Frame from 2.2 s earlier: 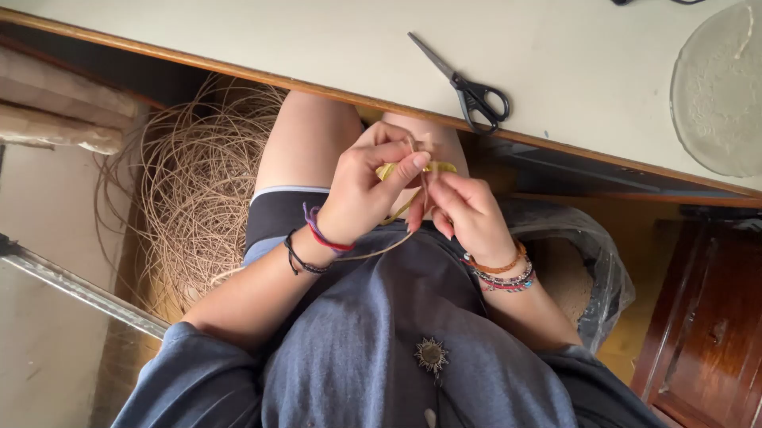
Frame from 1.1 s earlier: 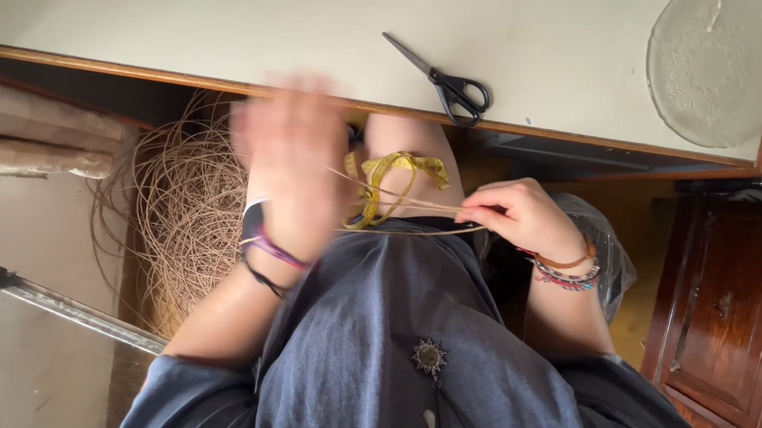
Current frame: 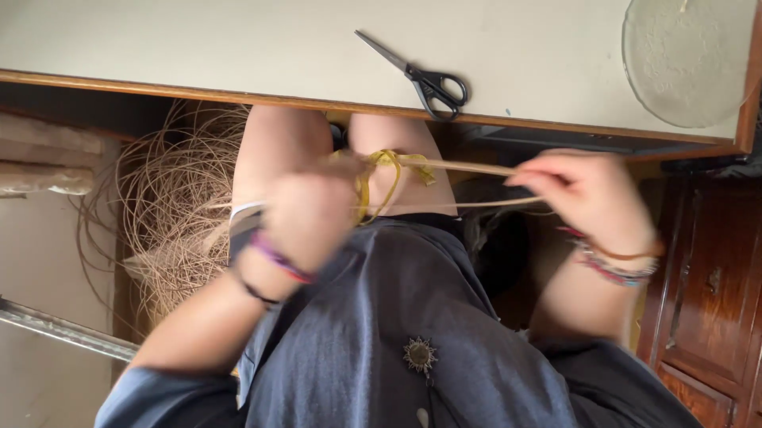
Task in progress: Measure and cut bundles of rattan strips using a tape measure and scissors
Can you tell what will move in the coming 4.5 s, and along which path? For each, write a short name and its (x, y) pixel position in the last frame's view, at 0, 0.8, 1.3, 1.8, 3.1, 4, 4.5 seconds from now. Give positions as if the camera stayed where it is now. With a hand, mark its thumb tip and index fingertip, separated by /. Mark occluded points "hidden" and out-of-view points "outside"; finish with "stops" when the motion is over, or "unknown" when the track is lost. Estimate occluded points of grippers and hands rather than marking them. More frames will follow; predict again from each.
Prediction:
bundle of tan rattan strips: (429, 166) (422, 169) (425, 172) (412, 194) (424, 198) (414, 180) (413, 207)
left hand: (338, 181)/(343, 176) (318, 185)/(327, 186) (354, 185)/(363, 179) (452, 221)/(442, 170) (439, 228)/(438, 179) (359, 180)/(350, 191) (405, 212)/(397, 210)
right hand: (521, 178)/(508, 179) (541, 179)/(531, 183) (493, 179)/(486, 176) (445, 197)/(456, 204) (445, 195)/(446, 196) (479, 181)/(475, 183) (425, 201)/(424, 205)

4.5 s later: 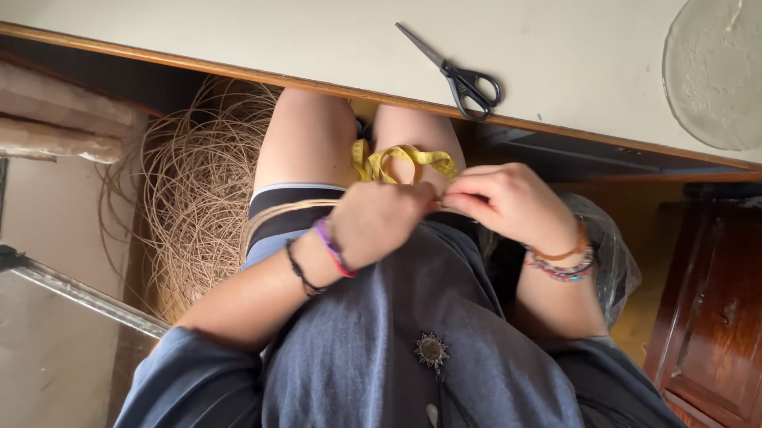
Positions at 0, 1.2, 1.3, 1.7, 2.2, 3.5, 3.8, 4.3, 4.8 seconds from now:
black-handled scissors: (452, 71) (450, 82) (453, 95) (459, 200) (430, 186) (449, 80) stops
bundle of tan rattan strips: (435, 203) (395, 166) (392, 166) (375, 152) (402, 169) (421, 151) (407, 115) (416, 118) (413, 144)
left hand: (426, 207)/(418, 205) (388, 173)/(392, 172) (386, 171)/(388, 176) (372, 155)/(379, 159) (404, 180)/(408, 185) (425, 153)/(440, 166) (407, 122)/(428, 131) (416, 125)/(433, 118) (434, 148)/(431, 154)
right hand: (448, 198)/(446, 202) (469, 119)/(471, 72) (477, 120)/(471, 88) (468, 240)/(452, 210) (423, 220)/(428, 205) (473, 106)/(455, 86) (444, 147)/(427, 151) (415, 155)/(402, 176) (425, 160)/(419, 188)

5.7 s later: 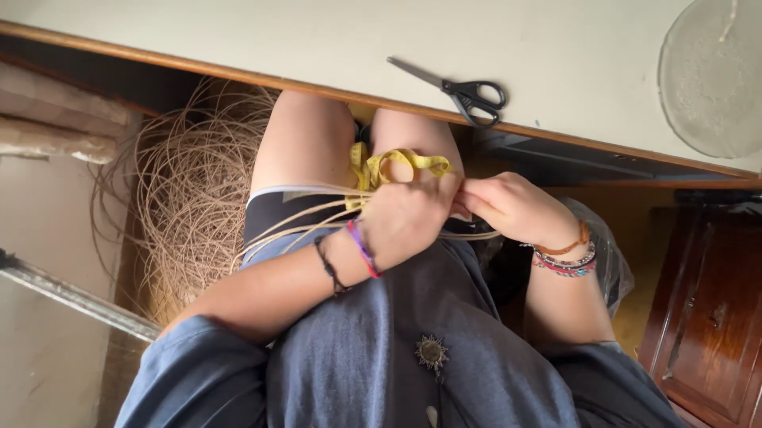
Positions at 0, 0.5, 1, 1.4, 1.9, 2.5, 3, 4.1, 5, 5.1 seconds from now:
bundle of tan rattan strips: (452, 196) (428, 176) (439, 171) (456, 206) (428, 172) (435, 168) (454, 183) (428, 199) (422, 187) (410, 178)
left hand: (446, 193)/(445, 186) (309, 168)/(315, 171) (329, 178)/(358, 177) (471, 224)/(472, 165) (316, 174)/(317, 176) (330, 168)/(329, 172) (404, 184)/(403, 180) (419, 210)/(378, 198) (380, 184)/(379, 199) (337, 179)/(339, 203)
right hand: (458, 199)/(467, 215) (531, 196)/(549, 212) (545, 191)/(559, 211) (469, 205)/(477, 213) (546, 191)/(553, 209) (544, 192)/(550, 209) (518, 194)/(520, 203) (481, 203)/(473, 203) (450, 188)/(445, 188) (474, 183)/(467, 179)

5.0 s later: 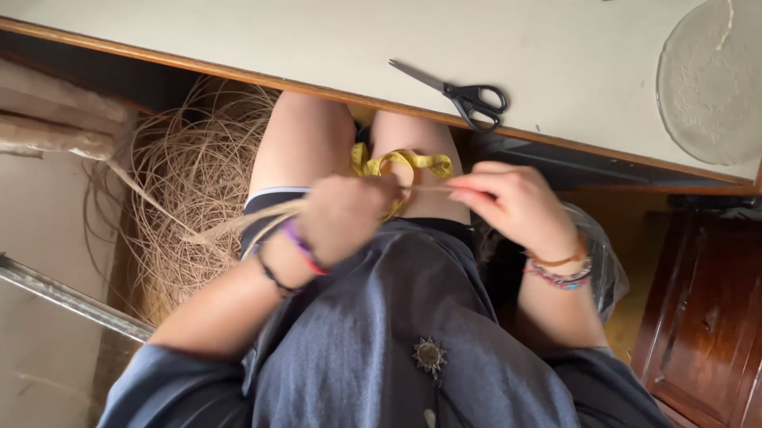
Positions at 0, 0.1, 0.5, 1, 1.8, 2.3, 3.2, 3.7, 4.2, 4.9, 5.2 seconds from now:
black-handled scissors: (452, 92) (452, 92) (452, 92) (452, 92) (453, 91) (468, 154) (451, 184) (473, 98) (471, 79) stops
bundle of tan rattan strips: (423, 189) (411, 180) (417, 202) (404, 195) (412, 184) (369, 150) (432, 190) (420, 166) (412, 130) (403, 126) (437, 152)
left hand: (381, 185)/(379, 201) (337, 179)/(339, 204) (420, 228)/(413, 167) (343, 197)/(339, 199) (406, 192)/(398, 201) (367, 157)/(374, 173) (428, 200)/(421, 229) (409, 174)/(409, 200) (412, 141)/(422, 173) (409, 135)/(426, 153) (436, 167)/(437, 199)
right hand: (452, 190)/(446, 190) (475, 186)/(468, 181) (426, 202)/(425, 204) (465, 195)/(461, 197) (486, 118)/(483, 84) (467, 196)/(464, 158) (449, 222)/(447, 219) (489, 126)/(500, 93) (452, 154)/(444, 154) (432, 163)/(431, 164) (439, 150)/(444, 111)

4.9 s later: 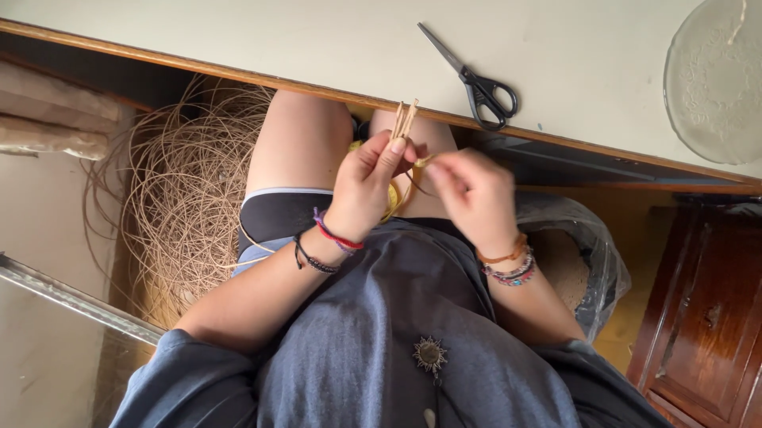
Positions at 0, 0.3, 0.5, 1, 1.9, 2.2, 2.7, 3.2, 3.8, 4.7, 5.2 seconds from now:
bundle of tan rattan strips: (401, 127) (436, 154) (431, 156) (437, 161) (413, 133) (413, 124) (408, 147) (409, 162) (445, 215) (459, 214) (440, 190)
left hand: (408, 136)/(425, 154) (435, 170)/(436, 202) (433, 171)/(443, 195) (446, 176)/(454, 201) (412, 142)/(431, 160) (410, 135)/(427, 155) (427, 156)/(406, 166) (367, 116)/(382, 133) (467, 240)/(484, 167) (453, 210)/(463, 187) (382, 200)/(383, 148)
right hand: (431, 165)/(430, 166) (438, 152)/(443, 112) (433, 156)/(433, 121) (441, 153)/(438, 117) (456, 150)/(448, 131) (424, 161)/(413, 157) (414, 176)/(413, 202) (456, 189)/(461, 207) (449, 212)/(451, 214) (467, 219)/(487, 221) (528, 209)/(535, 218)

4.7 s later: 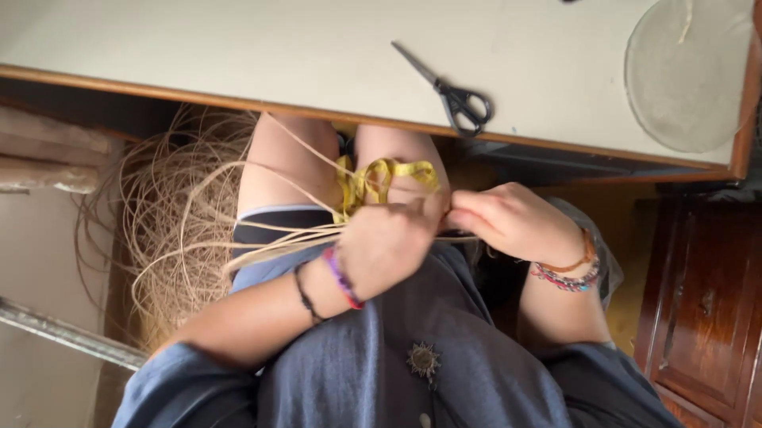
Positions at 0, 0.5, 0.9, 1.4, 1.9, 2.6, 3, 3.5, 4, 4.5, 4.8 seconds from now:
bundle of tan rattan strips: (441, 216) (421, 195) (431, 180) (437, 209) (404, 169) (409, 168) (438, 209) (409, 183) (407, 178) (420, 197) (390, 184)
left hand: (434, 213)/(442, 190) (367, 209)/(364, 159) (349, 195)/(372, 188) (458, 230)/(446, 171) (296, 173)/(272, 181) (291, 160)/(273, 170) (454, 222)/(445, 171) (323, 204)/(332, 191) (303, 186)/(307, 192) (397, 204)/(395, 186) (311, 201)/(302, 201)
right hand: (449, 220)/(468, 222) (507, 207)/(515, 215) (516, 197)/(524, 206) (449, 212)/(466, 216) (524, 186)/(540, 198) (541, 186)/(552, 201) (444, 217)/(456, 215) (483, 189)/(486, 196) (503, 185)/(502, 191) (449, 204)/(437, 196) (465, 187)/(470, 191)

